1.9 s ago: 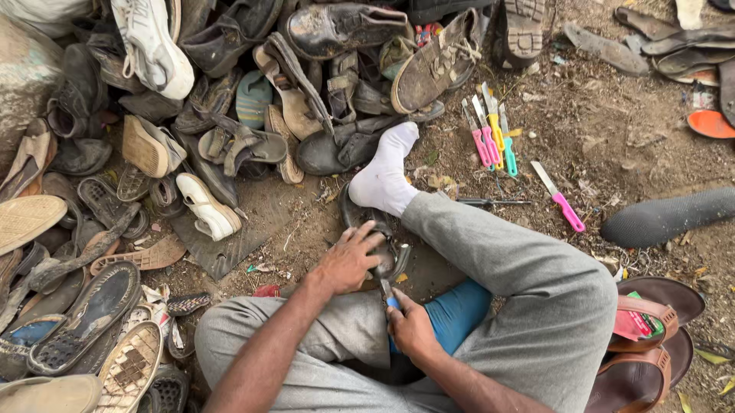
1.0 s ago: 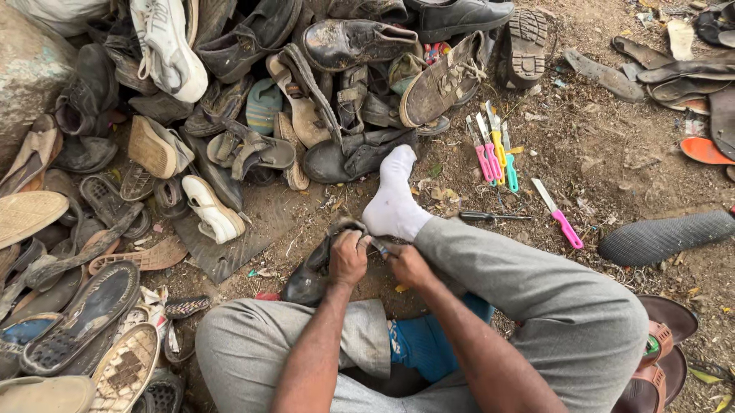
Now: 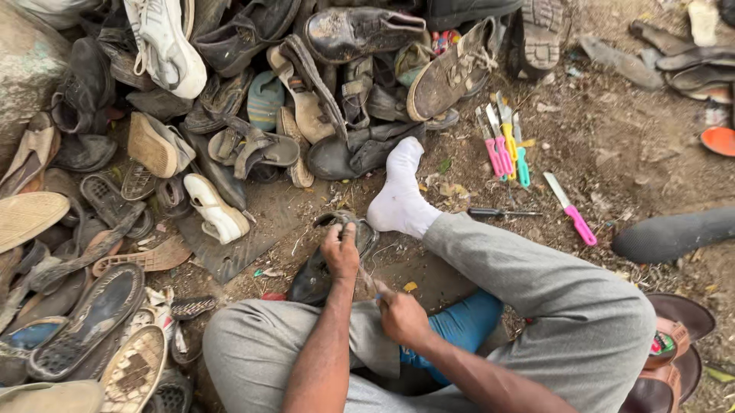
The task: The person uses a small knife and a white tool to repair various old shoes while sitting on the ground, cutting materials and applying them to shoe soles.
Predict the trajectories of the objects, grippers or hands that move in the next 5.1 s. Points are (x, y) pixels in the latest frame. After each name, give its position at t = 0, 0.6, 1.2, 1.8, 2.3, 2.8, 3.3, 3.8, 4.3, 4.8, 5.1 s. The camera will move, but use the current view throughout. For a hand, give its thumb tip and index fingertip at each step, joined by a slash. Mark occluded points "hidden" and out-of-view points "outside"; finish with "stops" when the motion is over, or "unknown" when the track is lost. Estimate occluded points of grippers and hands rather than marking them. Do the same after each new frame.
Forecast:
blue-handled knife: (374, 288) (387, 264) (369, 286) (388, 284) (384, 174) (424, 241) (398, 281) (392, 301) (377, 299) (355, 220) (369, 242)
worn black leather shoe: (326, 259) (358, 251) (344, 249) (324, 262) (316, 258) (347, 232) (353, 234) (348, 240) (344, 248) (337, 247) (335, 251)
grey-brown insole: hidden hidden hidden (365, 254) (357, 226) (654, 66) stops
left hand: (351, 224)/(349, 227) (382, 240)/(373, 232) (358, 229)/(354, 236) (329, 243)/(327, 249) (319, 238)/(318, 243) (366, 237)/(345, 228) (374, 230)/(341, 221) (358, 226)/(339, 224) (345, 237)/(341, 239) (349, 238)/(333, 245) (345, 240)/(333, 247)
right hand: (382, 297)/(376, 276) (391, 270)/(387, 251) (369, 300)/(366, 290) (388, 299)/(393, 282) (389, 208)/(392, 207) (437, 253)/(432, 258) (404, 285)/(407, 286) (391, 310)/(395, 312) (376, 307)/(382, 312) (372, 230)/(365, 217) (387, 260)/(377, 245)

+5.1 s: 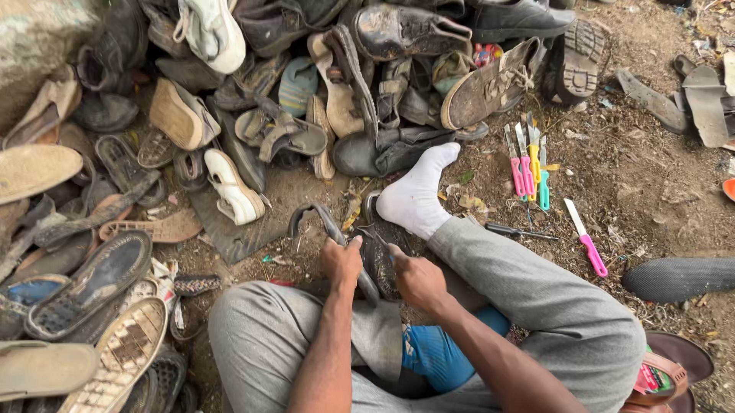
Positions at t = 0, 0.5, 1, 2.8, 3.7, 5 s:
blue-handled knife: (385, 244) (398, 285) (398, 325) (413, 246) (417, 234) (395, 245)
worn black leather shoe: (347, 249) (339, 261) (295, 276) hidden hidden hidden
dark rubber shoe sole: (386, 247) (386, 247) (386, 247) outside hidden hidden
grey strapped sandal: (280, 134) (280, 134) (280, 134) (280, 134) (346, 238) (362, 239)
left hand: (359, 239)/(346, 245) (349, 243)/(333, 255) (296, 248)/(299, 267) outside (356, 235)/(350, 242) (348, 205)/(350, 202)
right hand: (400, 265)/(392, 248) (407, 302)/(396, 279) (410, 330)/(402, 316) (417, 262)/(434, 268) (416, 250)/(430, 261) (399, 262)/(398, 255)

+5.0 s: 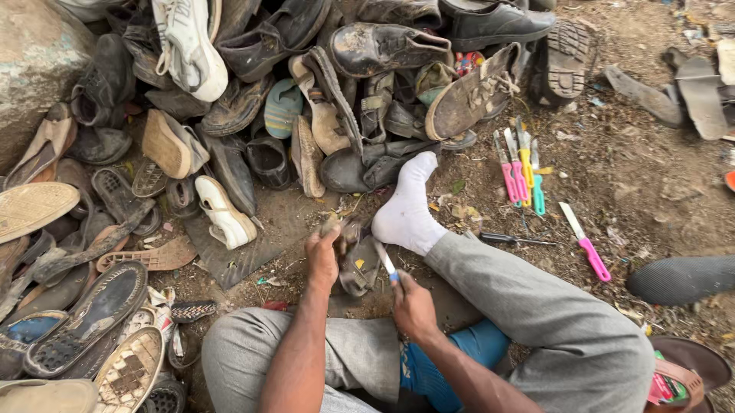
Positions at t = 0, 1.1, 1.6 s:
blue-handled knife: (387, 264) (371, 252) (372, 269)
grey strapped sandal: (354, 258) (356, 242) (367, 267)
left hand: (338, 225)/(341, 220) (352, 224)/(349, 224) (287, 220)/(293, 219)
right hand: (391, 281)/(390, 273) (375, 273)/(378, 254) (376, 282)/(377, 266)

